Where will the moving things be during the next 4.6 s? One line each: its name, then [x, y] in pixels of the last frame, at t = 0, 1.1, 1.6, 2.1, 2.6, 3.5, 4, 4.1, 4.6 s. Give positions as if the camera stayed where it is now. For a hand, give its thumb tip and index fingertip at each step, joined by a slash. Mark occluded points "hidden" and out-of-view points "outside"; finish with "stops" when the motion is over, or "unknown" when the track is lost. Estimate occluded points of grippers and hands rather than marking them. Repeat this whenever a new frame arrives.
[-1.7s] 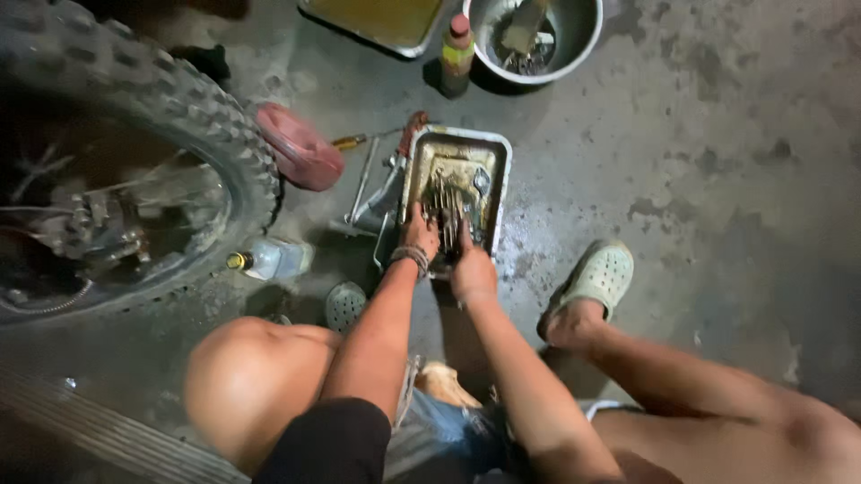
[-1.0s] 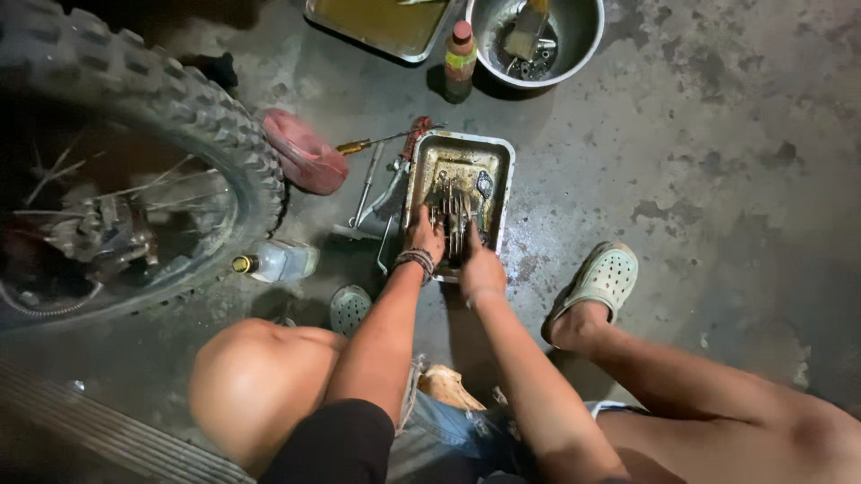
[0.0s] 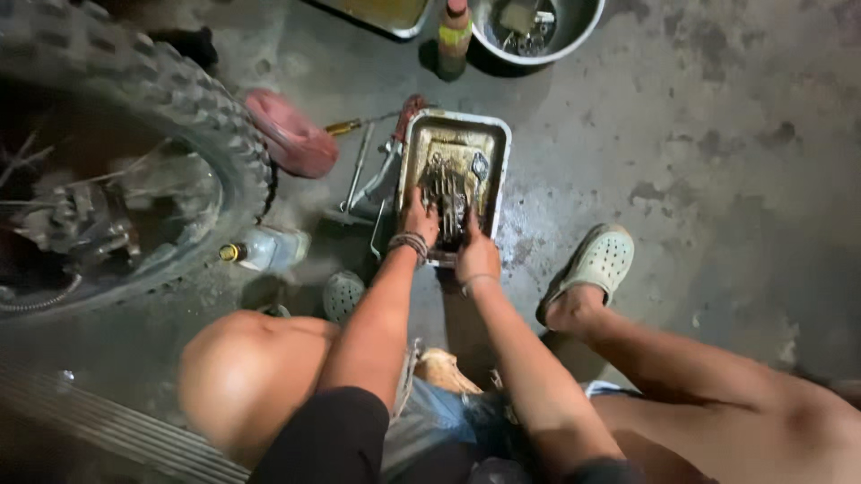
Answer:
small greasy scrubbing brush: [471, 208] [464, 217] [463, 233] [461, 213] [464, 224] [464, 206] [464, 221] stops
right hand: [462, 248]/[467, 208] [459, 264]/[464, 215] [455, 284]/[464, 239] [457, 257]/[460, 212] [457, 280]/[461, 230] [460, 253]/[462, 211] [463, 271]/[462, 226] [462, 278]/[463, 237] [462, 260]/[466, 219]

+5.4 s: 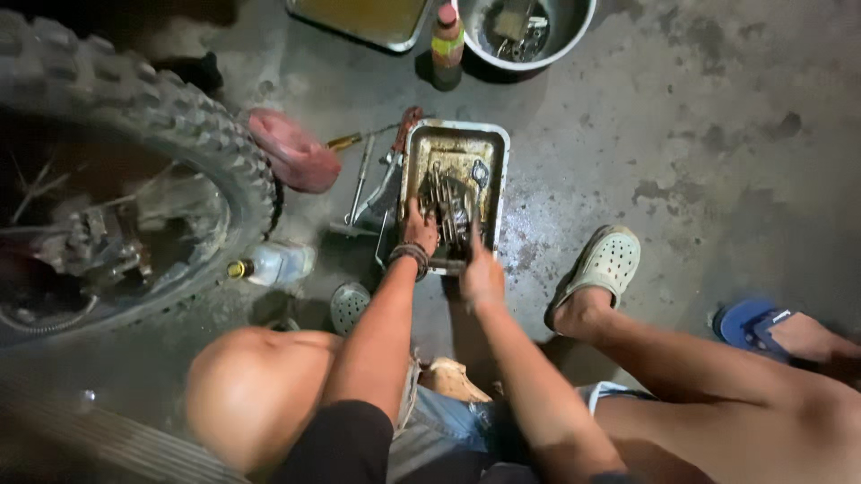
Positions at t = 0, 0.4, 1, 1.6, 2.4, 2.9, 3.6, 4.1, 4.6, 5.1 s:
finned metal engine cylinder head: [444, 206] [444, 212] [430, 217] [426, 229] [423, 224] stops
small greasy scrubbing brush: [472, 223] [473, 236] [468, 235] [455, 225] [445, 235] [440, 225] [443, 226] [446, 248] [442, 227] [445, 243]
left hand: [424, 216]/[409, 199] [423, 213]/[410, 197] [409, 207]/[388, 199] [405, 224]/[393, 206] [410, 220]/[392, 209] stops
right hand: [477, 271]/[475, 220] [467, 279]/[471, 236] [472, 276]/[470, 242] [459, 259]/[454, 232] [445, 285]/[444, 244] [439, 282]/[440, 235] [444, 276]/[440, 230] [450, 295]/[447, 251] [439, 284]/[439, 238] [445, 287]/[443, 244]

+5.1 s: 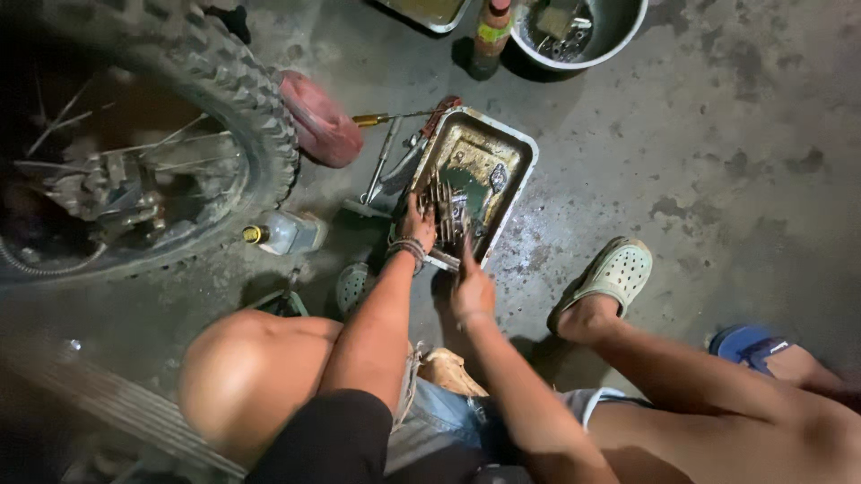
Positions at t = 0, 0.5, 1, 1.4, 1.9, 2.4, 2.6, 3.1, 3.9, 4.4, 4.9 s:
small greasy scrubbing brush: [467, 234] [475, 239] [462, 250] [462, 246] [471, 233] [462, 204] [468, 227] [466, 197] [466, 214] [468, 209] [468, 201]
right hand: [462, 278]/[465, 235] [470, 281]/[472, 250] [465, 290]/[462, 254] [463, 288]/[461, 254] [465, 271]/[468, 235] [458, 250]/[458, 212] [462, 269]/[462, 231] [461, 252]/[462, 213] [463, 267]/[463, 223] [464, 260]/[465, 219] [463, 256]/[462, 210]

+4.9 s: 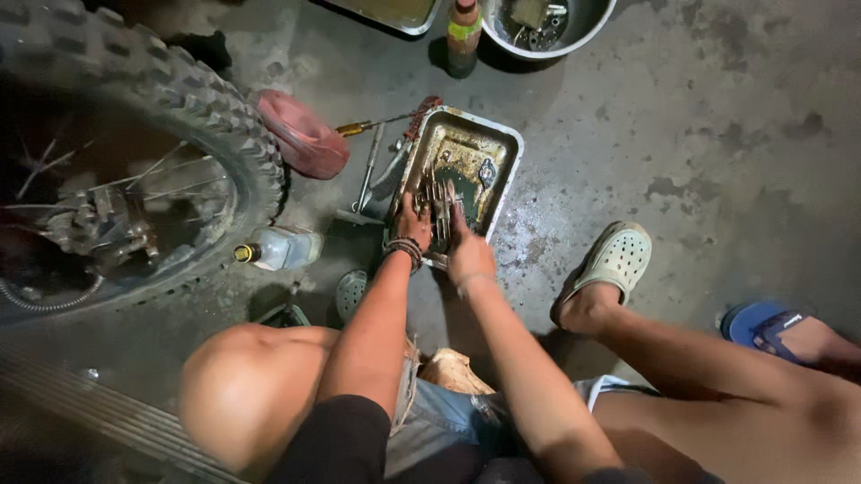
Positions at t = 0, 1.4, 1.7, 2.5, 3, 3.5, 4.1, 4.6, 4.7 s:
small greasy scrubbing brush: [453, 200] [459, 202] [464, 214] [465, 202] [471, 212] [458, 213] [464, 241] [456, 214] [449, 205]
right hand: [454, 256]/[449, 210] [459, 253]/[458, 213] [459, 258]/[460, 219] [468, 237]/[465, 211] [460, 247]/[468, 212] [459, 256]/[458, 218] [462, 285]/[462, 250] [455, 261]/[454, 221] [453, 259]/[453, 218]

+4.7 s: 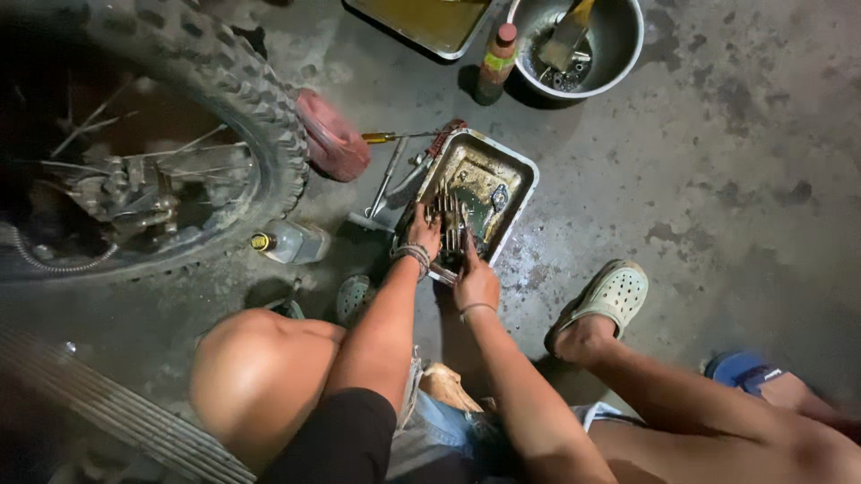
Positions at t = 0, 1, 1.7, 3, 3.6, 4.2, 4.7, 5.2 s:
small greasy scrubbing brush: [465, 225] [476, 227] [471, 240] [472, 232] [470, 241] [470, 225] [471, 248] [466, 239]
right hand: [463, 277]/[468, 237] [466, 268]/[471, 233] [466, 277]/[468, 242] [464, 271]/[468, 234] [460, 285]/[466, 249] [466, 267]/[468, 233] [461, 287]/[465, 258] [461, 284]/[463, 250]

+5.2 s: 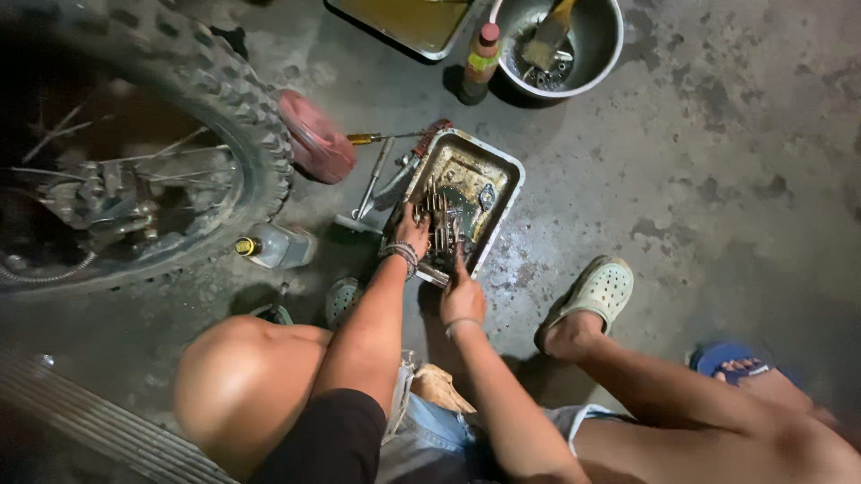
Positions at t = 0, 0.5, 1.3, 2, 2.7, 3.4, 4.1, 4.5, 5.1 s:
small greasy scrubbing brush: [456, 237] [455, 225] [457, 236] [467, 248] [461, 256] [485, 242] [468, 240] [456, 230] [459, 226]
right hand: [451, 281]/[453, 247] [451, 266]/[453, 233] [455, 278]/[456, 239] [457, 282]/[461, 248] [464, 296]/[462, 260] [475, 290]/[483, 257] [462, 279]/[467, 248] [452, 282]/[457, 241] [453, 272]/[456, 232]

